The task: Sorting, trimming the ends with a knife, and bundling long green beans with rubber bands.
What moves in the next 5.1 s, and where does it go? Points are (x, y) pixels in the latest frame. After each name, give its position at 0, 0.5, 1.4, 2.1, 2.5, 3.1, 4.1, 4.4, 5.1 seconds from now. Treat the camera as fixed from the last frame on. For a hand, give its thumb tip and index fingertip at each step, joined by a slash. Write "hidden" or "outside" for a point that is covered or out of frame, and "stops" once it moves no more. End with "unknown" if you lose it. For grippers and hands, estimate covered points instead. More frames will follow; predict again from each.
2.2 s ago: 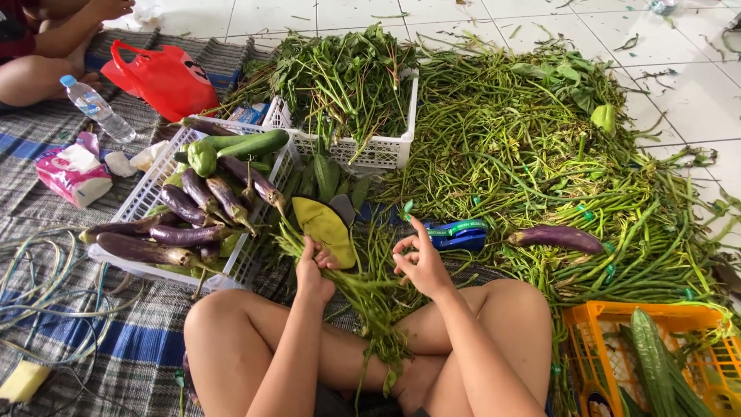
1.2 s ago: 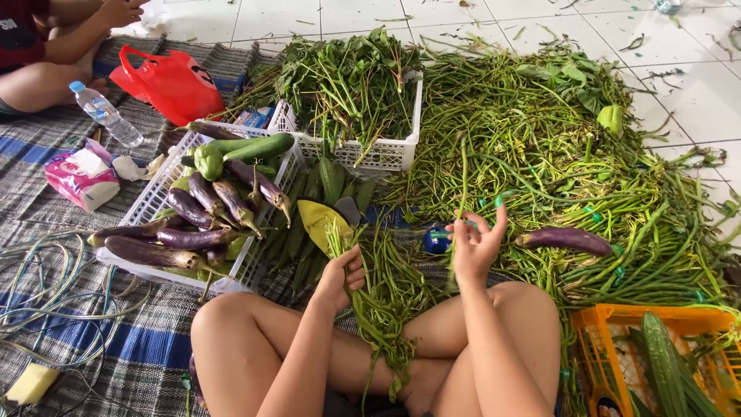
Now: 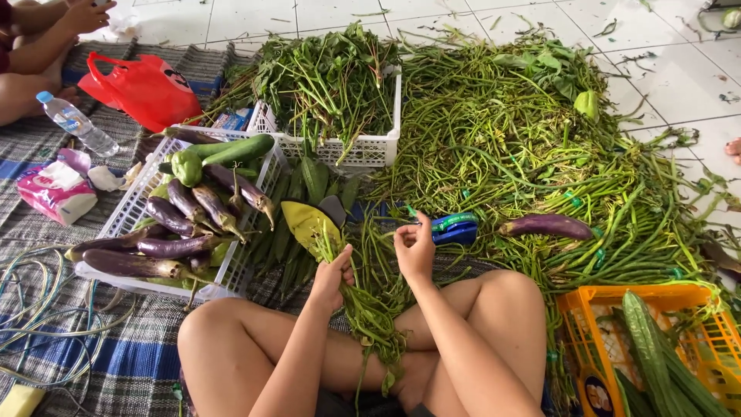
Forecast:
strip of green tape: (412, 211) (419, 207) (433, 201) (379, 233) (373, 230) (362, 225) (394, 216) (397, 215) (373, 217)
single long green bean: hidden hidden hidden hidden hidden hidden hidden (384, 237) (371, 264)
left hand: (348, 247)/(344, 262) (356, 245)/(361, 255) (357, 255)/(360, 253) (352, 255)/(348, 270) (349, 246)/(347, 266) (345, 245)/(357, 246) (351, 254)/(350, 250) (354, 250)/(352, 256) (357, 260)/(353, 261)
right hand: (399, 236)/(414, 214) (366, 256)/(374, 227) (432, 211)/(433, 202) (380, 274)/(380, 236) (391, 261)/(384, 237) (369, 275)/(366, 235) (400, 250)/(396, 222) (394, 248)/(401, 221) (375, 263)/(382, 223)

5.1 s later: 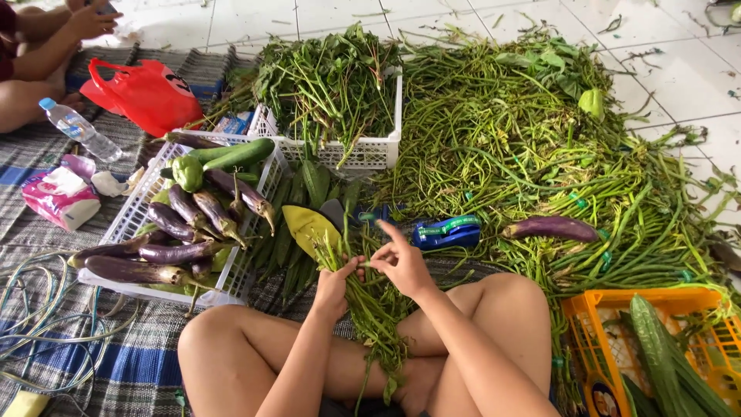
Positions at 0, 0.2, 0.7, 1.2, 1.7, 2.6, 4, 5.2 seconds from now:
bunch of long green beans: (366, 307) (364, 305) (359, 304) (359, 303) (361, 303) (362, 304) (353, 288) (344, 310)
strip of green tape: (368, 217) (384, 206) (361, 234) (359, 234) (364, 226) (370, 222) (449, 127) (400, 193)
single long green bean: hidden hidden hidden hidden hidden hidden (413, 227) (400, 261)
left hand: (352, 260)/(349, 261) (347, 255)/(347, 250) (329, 249)/(337, 246) (337, 248)/(346, 245) (347, 261)/(348, 257) (355, 255)/(359, 252) (314, 225)/(326, 231) (301, 242)/(306, 260)
right hand: (370, 263)/(377, 222) (382, 258)/(388, 217) (367, 293)/(366, 244) (358, 277)/(364, 236) (366, 269)/(370, 233) (361, 265)/(374, 223) (412, 173)/(452, 121) (386, 228)/(403, 194)

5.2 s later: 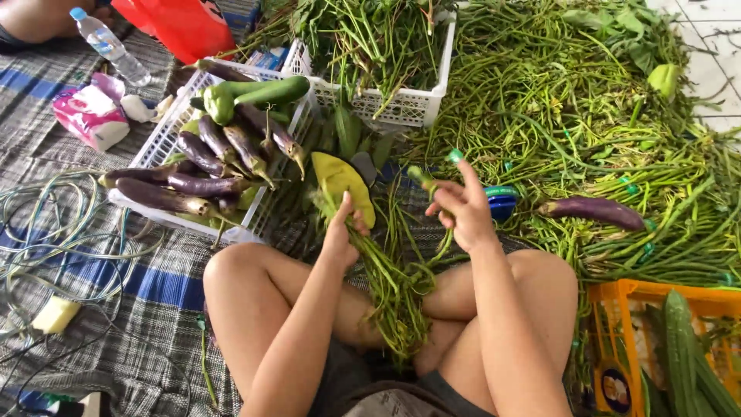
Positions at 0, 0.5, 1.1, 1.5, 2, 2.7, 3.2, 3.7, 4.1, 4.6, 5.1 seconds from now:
bunch of long green beans: (380, 266) (390, 263) (382, 263) (385, 263) (385, 263) (388, 259) (389, 261) (386, 265) (388, 267) (397, 265) (393, 270)
strip of green tape: (456, 155) (573, 111) (526, 181) (407, 184) (409, 181) (485, 147) (419, 161) (393, 194) (399, 185) (445, 148) (507, 142)
single long green bean: (445, 226) (489, 198) hidden hidden hidden hidden hidden hidden hidden hidden hidden
single long green bean: hidden hidden hidden hidden hidden hidden hidden hidden hidden (415, 204) (456, 178)
left hand: (346, 193)/(347, 212) (378, 200)/(375, 199) (370, 202)/(362, 215) (374, 203)/(378, 205) (378, 198)/(374, 202) (387, 194)/(397, 205) (379, 198)/(383, 202) (379, 205)/(378, 212) (384, 211)/(381, 216) (415, 224)/(417, 224) (409, 231)/(405, 235)
right hand: (437, 190)/(458, 157) (541, 118)/(569, 104) (475, 194)/(510, 175) (411, 222)/(411, 187) (404, 222)/(412, 187) (445, 187)/(481, 149) (404, 205)/(421, 172) (396, 236)/(395, 203) (410, 220)/(408, 190) (427, 191)/(451, 152) (472, 163)/(513, 149)

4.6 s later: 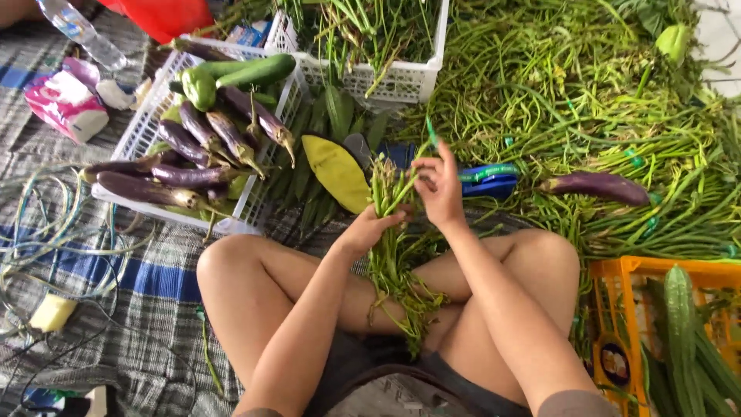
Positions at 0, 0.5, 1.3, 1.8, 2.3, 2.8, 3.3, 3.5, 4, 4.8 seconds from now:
bunch of long green beans: (389, 255) (385, 260) (389, 241) (388, 251) (380, 246) (380, 249) (380, 252) (380, 255) (361, 231) (385, 243)
strip of green tape: (432, 132) (496, 122) (421, 133) (413, 149) (428, 143) (485, 129) (525, 140) (468, 140) (423, 180) (466, 135)
single long green bean: (404, 191) (445, 162) hidden hidden hidden hidden hidden hidden hidden hidden
single long green bean: hidden hidden (418, 172) (413, 170) (401, 176) (447, 186) (495, 148) (429, 158) hidden hidden
left hand: (405, 212)/(408, 211) (399, 219)/(396, 224) (371, 198)/(363, 192) (377, 198)/(367, 186) (366, 198)/(355, 183) (374, 200)/(375, 186) (363, 194)/(370, 193) (365, 193)/(373, 195) (301, 186)/(310, 187) (366, 183)/(369, 193)
right hand: (416, 178)/(439, 136) (460, 145)/(503, 129) (424, 180)/(427, 141) (429, 193)/(417, 154) (414, 181)/(430, 145) (455, 168)/(489, 135) (486, 151)/(526, 138) (437, 192)/(455, 144) (421, 207)/(434, 182) (438, 174)/(468, 142)

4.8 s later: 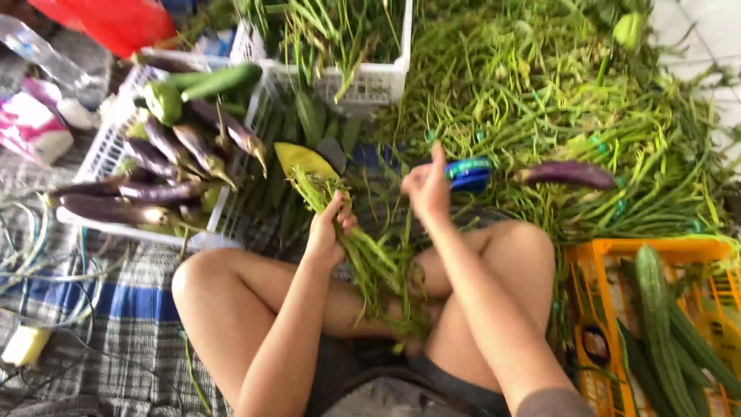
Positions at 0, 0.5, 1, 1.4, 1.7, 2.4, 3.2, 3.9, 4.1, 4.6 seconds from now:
bunch of long green beans: (361, 249) (347, 271) (360, 257) (349, 242) (326, 241) (346, 253) (375, 268) (364, 255) (373, 267) (376, 261)
strip of green tape: (433, 137) (552, 111) (500, 129) (355, 177) (364, 192) (433, 145) (377, 161) (362, 171) (388, 161) (390, 158)
single long green bean: (408, 226) (471, 196) (459, 215) hidden hidden hidden hidden hidden hidden hidden
left hand: (338, 191)/(342, 201) (339, 216)/(346, 223) (342, 209)/(347, 218) (321, 197)/(328, 208) (271, 198)/(284, 211) (331, 208)/(335, 214) (370, 214)/(368, 222) (348, 220)/(346, 213) (352, 228)/(349, 223) (385, 250)/(374, 251)
right hand: (410, 177)/(436, 144) (521, 128)/(554, 109) (468, 156)/(489, 129) (355, 213)/(357, 173) (350, 228)/(361, 195) (406, 172)/(433, 148) (372, 220)/(377, 170) (373, 234)/(361, 185) (375, 221)/(383, 170) (337, 219)/(378, 160)

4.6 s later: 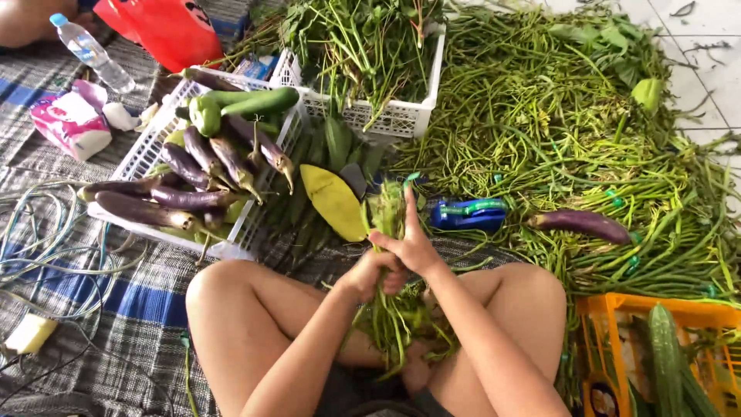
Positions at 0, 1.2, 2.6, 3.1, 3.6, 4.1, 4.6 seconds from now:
bunch of long green beans: (389, 278) (393, 279) (377, 277) (383, 278) (380, 282) (382, 275) (357, 269)
strip of green tape: (412, 180) (423, 180) (392, 202) (363, 231) (364, 237) (373, 233) (332, 224)
left hand: (399, 268)/(388, 268) (405, 266)/(414, 270) (373, 230)/(372, 250) (370, 231)/(383, 245) (358, 235)/(374, 245) (353, 225)/(378, 243) (312, 219)/(348, 210)
right hand: (357, 232)/(400, 180) (393, 230)/(418, 182) (396, 217)/(393, 205) (377, 228)/(374, 227) (378, 233)/(376, 236) (382, 233)/(381, 232) (413, 219)/(413, 228)

